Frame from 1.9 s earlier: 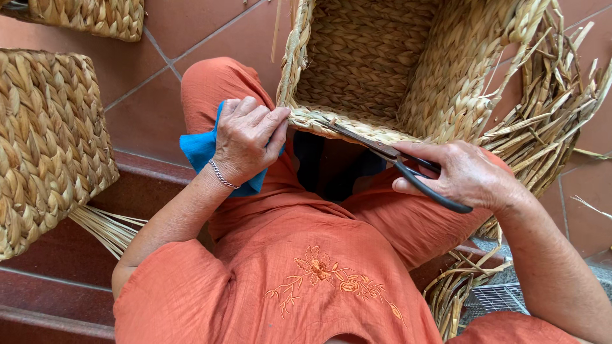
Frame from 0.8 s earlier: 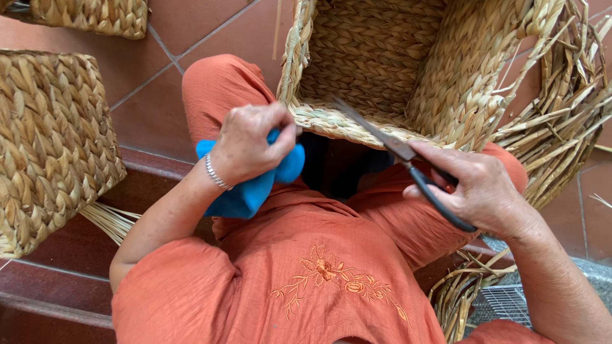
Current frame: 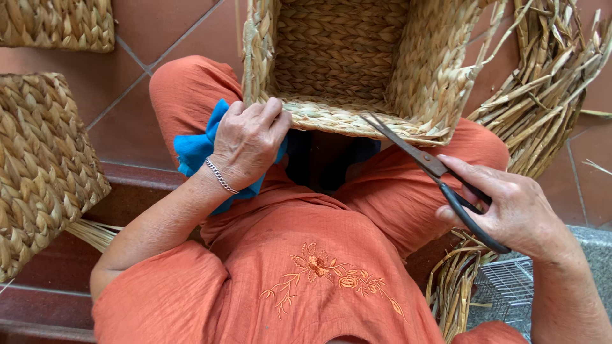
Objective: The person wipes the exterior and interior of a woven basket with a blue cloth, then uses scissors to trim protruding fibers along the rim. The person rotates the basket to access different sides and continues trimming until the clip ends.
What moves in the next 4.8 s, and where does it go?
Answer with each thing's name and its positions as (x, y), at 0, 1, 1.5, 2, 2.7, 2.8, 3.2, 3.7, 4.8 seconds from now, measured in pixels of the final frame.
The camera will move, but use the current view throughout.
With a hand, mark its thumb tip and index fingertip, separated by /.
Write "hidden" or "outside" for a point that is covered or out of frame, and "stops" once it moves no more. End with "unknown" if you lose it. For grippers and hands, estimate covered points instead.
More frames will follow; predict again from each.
woven basket with handle cutouts: (354, 62) (351, 61) (351, 59) (354, 57) (372, 37) (372, 40) (361, 45) (397, 52) (407, 6)
black-handled scissors: (435, 170) (423, 170) (430, 154) (429, 146) (485, 67) (476, 80) (476, 99) (554, 51) (434, 132)
blue cloth: (208, 155) (260, 150) (252, 149) (245, 144) (263, 111) (263, 131) (203, 152) (281, 184) (337, 133)
left hand: (279, 125)/(283, 117) (336, 122)/(340, 119) (332, 140)/(324, 141) (320, 149)/(324, 144) (245, 130)/(254, 98) (227, 172)/(244, 149) (221, 145)/(198, 133) (317, 182)/(323, 136) (364, 106)/(359, 76)
right hand: (437, 213)/(449, 158) (432, 198)/(430, 154) (431, 192)/(442, 138) (444, 164)/(443, 135) (446, 97)/(490, 72) (440, 108)/(483, 84) (443, 120)/(485, 98) (541, 61)/(576, 32) (404, 156)/(455, 124)

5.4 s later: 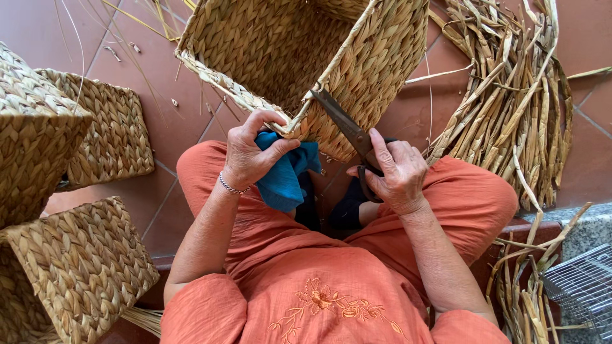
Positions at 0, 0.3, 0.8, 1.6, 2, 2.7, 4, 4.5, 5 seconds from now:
woven basket with handle cutouts: (306, 57) (304, 57) (304, 56) (306, 57) (326, 76) (317, 91) (327, 100) stops
black-handled scissors: (362, 145) (359, 145) (358, 144) (375, 133) (407, 119) (404, 127) (380, 200) (387, 197) (391, 181)
blue cloth: (285, 172) (285, 172) (284, 172) (289, 175) (321, 205) (313, 211) (259, 188) (262, 182) (266, 176)
left hand: (298, 142)/(283, 121) (297, 141)/(282, 120) (298, 140)/(284, 118) (307, 145)/(292, 125) (348, 181)/(338, 162) (350, 196)/(357, 149) (289, 154)/(280, 146) (294, 159)/(286, 146) (293, 158)/(290, 141)
right hand: (349, 168)/(374, 131) (346, 164)/(370, 129) (340, 166)/(371, 126) (354, 157)/(384, 117) (380, 141)/(406, 114) (374, 151)/(396, 118) (381, 231)/(384, 186) (385, 229)/(391, 185) (391, 206)/(399, 173)

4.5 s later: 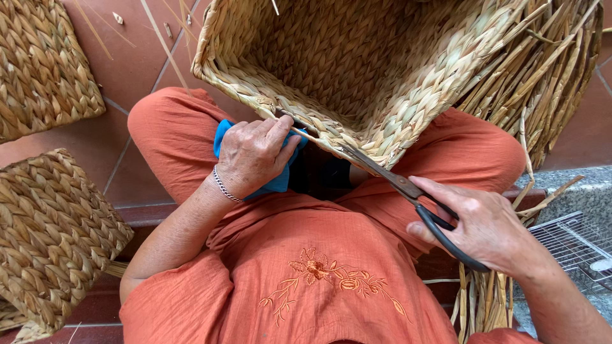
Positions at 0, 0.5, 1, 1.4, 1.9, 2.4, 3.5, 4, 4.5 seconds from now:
black-handled scissors: (409, 191) (413, 170) (396, 173) (396, 176) (391, 174) stops
blue cloth: (258, 167) (263, 162) (267, 177) stops
left hand: (298, 138)/(289, 120) (298, 137)/(294, 115) (303, 147)/(305, 130) (305, 146)/(304, 135) (308, 147)/(304, 135) stops
right hand: (405, 231)/(413, 175) (411, 201)/(423, 159) (392, 199)/(401, 172) (395, 200)/(405, 180) (387, 206)/(401, 163) (384, 204)/(395, 164) (377, 199)/(401, 176) (375, 214)/(396, 169) (380, 193)/(392, 173)

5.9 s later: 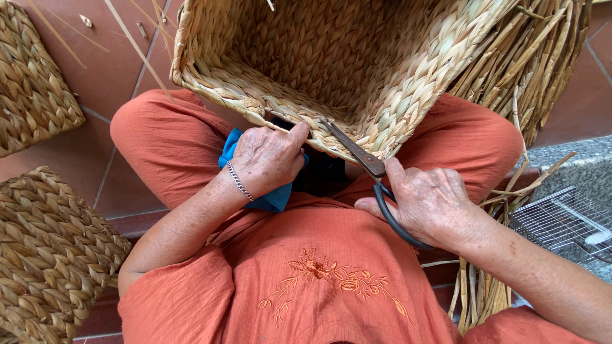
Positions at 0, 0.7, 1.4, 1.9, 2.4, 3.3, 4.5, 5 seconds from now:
woven basket with handle cutouts: (329, 67) (329, 67) (337, 67) (337, 67) (333, 56) (329, 58) (331, 46) (322, 37)
black-handled scissors: (375, 169) (381, 172) (379, 165) (379, 163) (404, 168) (389, 170) (373, 166) (424, 164)
blue cloth: (260, 182) (260, 181) (186, 201) (205, 220) (185, 229) stops
left hand: (301, 151)/(298, 136) (299, 152)/(298, 136) (231, 195)/(207, 194) (262, 208)/(252, 200) (326, 120)/(325, 111) (329, 108)/(325, 110) (320, 115)/(327, 113) (331, 69)/(324, 65)
right hand: (360, 204)/(399, 179) (369, 212)/(392, 171) (372, 194)/(398, 170) (372, 202)/(396, 159) (391, 217)/(426, 160) (376, 213)/(404, 160) (361, 195)/(400, 172) (417, 199)/(433, 156)

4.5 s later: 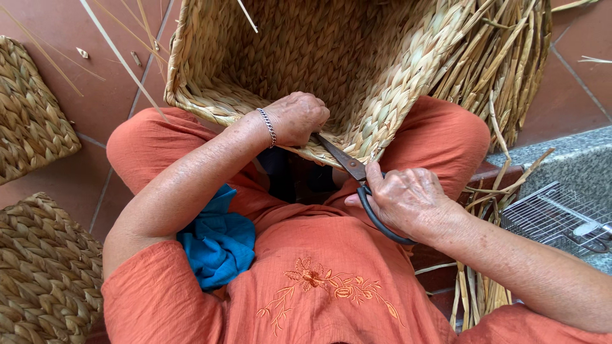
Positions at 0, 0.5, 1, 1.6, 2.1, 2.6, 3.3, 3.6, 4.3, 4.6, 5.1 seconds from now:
woven basket with handle cutouts: (311, 65) (301, 58) (301, 58) (296, 45) (298, 43) (302, 36) (298, 31) (302, 23) (308, 43) (308, 43) (301, 68)
black-handled scissors: (358, 172) (404, 166) (499, 126) (487, 105) (482, 104) (489, 106) (485, 108) (480, 107) (526, 139) (499, 195) (447, 218)
blue cloth: (216, 241) (216, 241) (216, 241) (216, 241) (216, 241) (216, 241) (216, 241) (216, 241) (209, 248) (192, 279) (289, 182)
left hand: (307, 130)/(313, 127) (313, 87)/(307, 83) (439, 8)/(437, 7) (449, 11)/(450, 8) (453, 12)/(444, 7) (456, 9)/(447, 4) (459, 12)/(456, 2) (460, 13)/(451, 5) (242, 270)/(238, 198) (202, 236)/(194, 239) (318, 187)/(328, 170)
right hand: (348, 200)/(384, 177) (400, 199)/(412, 159) (540, 151)/(479, 135) (516, 110)/(469, 120) (489, 116)/(457, 119) (494, 114)/(476, 143) (486, 114)/(470, 142) (481, 110)/(468, 138) (513, 137)/(502, 141) (489, 181)/(502, 174) (432, 210)/(462, 203)

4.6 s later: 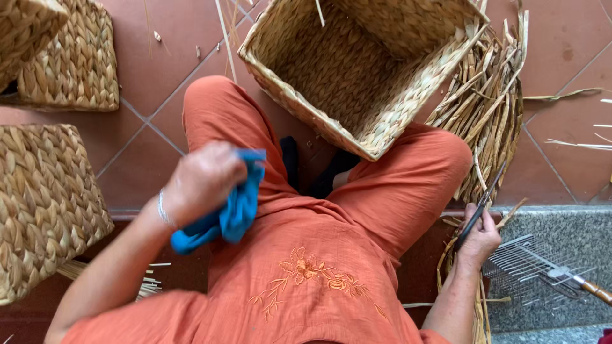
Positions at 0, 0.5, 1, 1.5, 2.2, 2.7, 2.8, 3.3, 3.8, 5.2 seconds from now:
woven basket with handle cutouts: (361, 62) (351, 72) (341, 77) (337, 78) (334, 70) (337, 77) (339, 73) (346, 73) (357, 73) (382, 65)
black-handled scissors: (480, 208) (434, 239) (429, 241) (401, 279) (401, 279) (401, 279) (401, 279) (401, 279) hidden (431, 239)
blue cloth: (228, 205) (322, 153) (208, 77) (237, 78) (209, 98) (253, 149) (258, 148) (247, 140) (266, 130) (306, 133)
left hand: (243, 176)/(237, 175) (343, 165)/(357, 148) (178, 60)/(191, 45) (224, 65)/(218, 43) (195, 92)/(194, 81) (252, 131)/(249, 131) (256, 137)/(246, 133) (238, 126)/(227, 88) (264, 118)/(261, 78) (290, 154)/(300, 128)
right hand: (470, 205)/(480, 204) (419, 237)/(445, 236) (411, 235)/(442, 232) (467, 177)/(474, 173) (374, 102)/(380, 112) (438, 102)/(429, 99) (440, 104)/(433, 98) (472, 82)/(456, 100) (481, 109)/(459, 124) (399, 246)/(416, 246)

